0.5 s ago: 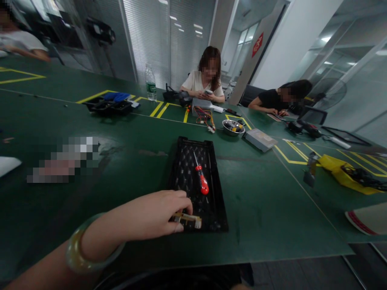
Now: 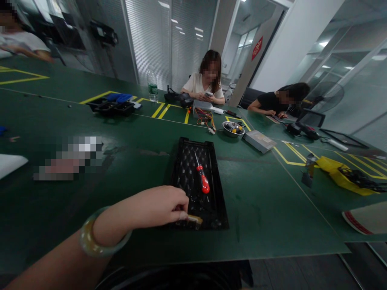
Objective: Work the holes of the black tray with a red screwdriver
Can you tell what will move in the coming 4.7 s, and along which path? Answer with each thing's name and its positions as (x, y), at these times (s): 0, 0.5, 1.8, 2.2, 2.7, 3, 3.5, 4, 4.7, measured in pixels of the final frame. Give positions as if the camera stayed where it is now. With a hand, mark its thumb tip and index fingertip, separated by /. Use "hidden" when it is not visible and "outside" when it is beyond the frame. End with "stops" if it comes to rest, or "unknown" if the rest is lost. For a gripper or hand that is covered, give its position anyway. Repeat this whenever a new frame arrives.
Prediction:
red and black screwdriver: (202, 175) (202, 175) (202, 175) (202, 175) (202, 175) (196, 169) (215, 158) (215, 174) (216, 175)
small yellow circuit board: (191, 218) (190, 221) (186, 220) (186, 221) (182, 217) stops
left hand: (185, 216)/(183, 219) (182, 219)/(184, 221) (182, 172)/(186, 168) (176, 167)/(175, 153) (172, 163)/(171, 151) (170, 162)/(170, 151) (174, 160)/(172, 151) (180, 166)/(180, 167) (175, 194)/(183, 191)

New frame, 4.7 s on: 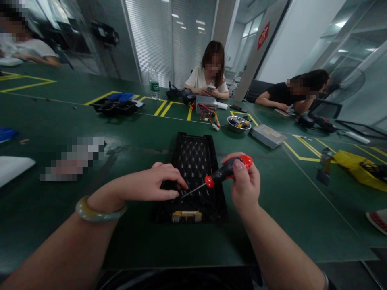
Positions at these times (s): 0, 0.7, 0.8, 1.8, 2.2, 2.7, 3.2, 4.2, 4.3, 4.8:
red and black screwdriver: (220, 175) (213, 176) (210, 176) (225, 175) (224, 176) (225, 175) (213, 187) (200, 189) (194, 192) (190, 188)
left hand: (178, 194)/(186, 190) (173, 205)/(174, 204) (173, 206)/(175, 206) (175, 206)/(173, 212) (172, 206)/(171, 211) (173, 204)/(171, 211) (175, 198)/(172, 208) (174, 204)/(171, 209) stops
right hand: (234, 159)/(223, 164) (232, 160)/(221, 165) (231, 160)/(220, 166) (241, 158)/(230, 163) (239, 158)/(228, 163) (237, 157)/(227, 163) (231, 172)/(219, 173) (223, 179)/(211, 177) (210, 194)/(208, 179) (204, 195)/(201, 158)

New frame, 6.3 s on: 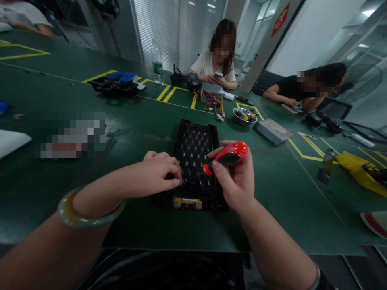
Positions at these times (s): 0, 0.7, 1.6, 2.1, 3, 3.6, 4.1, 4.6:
red and black screwdriver: (219, 161) (233, 156) (247, 164) (245, 164) (238, 165) (238, 176) (249, 179) (245, 180)
left hand: (181, 182)/(178, 187) (189, 177)/(192, 174) (197, 193)/(196, 194) (198, 195)/(196, 197) (198, 194)/(197, 194) stops
right hand: (212, 166)/(222, 145) (228, 153)/(239, 140) (240, 161)/(252, 144) (237, 162)/(247, 145) (227, 165)/(239, 147) (220, 187)/(230, 161) (233, 188)/(248, 166) (227, 190)/(241, 168)

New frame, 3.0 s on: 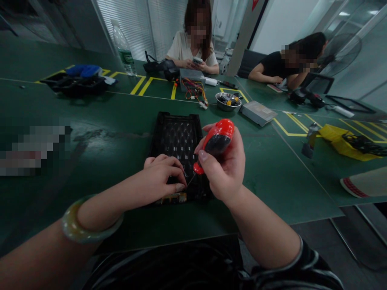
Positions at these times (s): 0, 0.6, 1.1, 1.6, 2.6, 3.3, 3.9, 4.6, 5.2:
red and black screwdriver: (209, 151) (209, 162) (217, 163) (213, 164) (214, 145) (214, 135) (215, 133) (222, 133) (224, 137)
left hand: (183, 186)/(183, 187) (183, 185)/(185, 185) (181, 185)/(184, 186) (183, 186)/(184, 186) (182, 186)/(183, 187) (170, 160)/(174, 156) (175, 166)/(180, 157) (180, 162)/(179, 159) (189, 183)/(191, 189)
right hand: (199, 152)/(208, 131) (193, 176)/(197, 147) (203, 175)/(213, 149) (198, 178)/(206, 153) (221, 142)/(210, 114) (217, 130)/(218, 118) (223, 122)/(222, 121) (241, 119)/(231, 116) (232, 131)/(229, 118)

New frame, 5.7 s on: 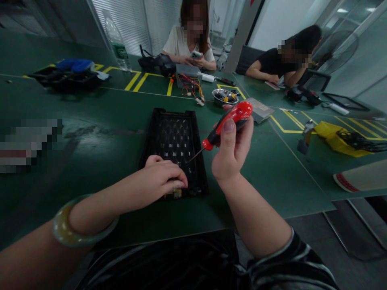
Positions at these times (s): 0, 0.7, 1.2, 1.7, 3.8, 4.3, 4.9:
red and black screwdriver: (220, 132) (220, 132) (220, 132) (234, 142) (225, 149) (220, 145) (213, 146)
right hand: (228, 125)/(225, 114) (228, 122)/(225, 111) (229, 124)/(224, 112) (258, 129)/(238, 116) (232, 154)/(223, 112) (229, 143)/(220, 116) (213, 149)/(213, 119)

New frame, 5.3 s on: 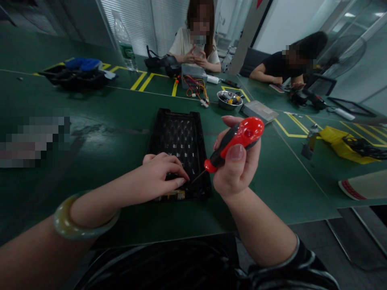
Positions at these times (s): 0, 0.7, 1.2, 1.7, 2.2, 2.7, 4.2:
red and black screwdriver: (226, 151) (223, 154) (211, 146) (209, 149) (214, 150) (236, 129) (185, 151)
left hand: (184, 180)/(186, 182) (187, 191)/(187, 190) (186, 190)/(186, 189) (187, 190)/(187, 187) (187, 191)/(187, 190) (188, 189)/(188, 181) (156, 147)/(152, 130)
right hand: (231, 152)/(226, 123) (222, 162)/(220, 126) (218, 147)/(210, 119) (191, 163)/(198, 132) (210, 158)/(215, 109) (243, 127)/(259, 106) (199, 145)/(206, 131)

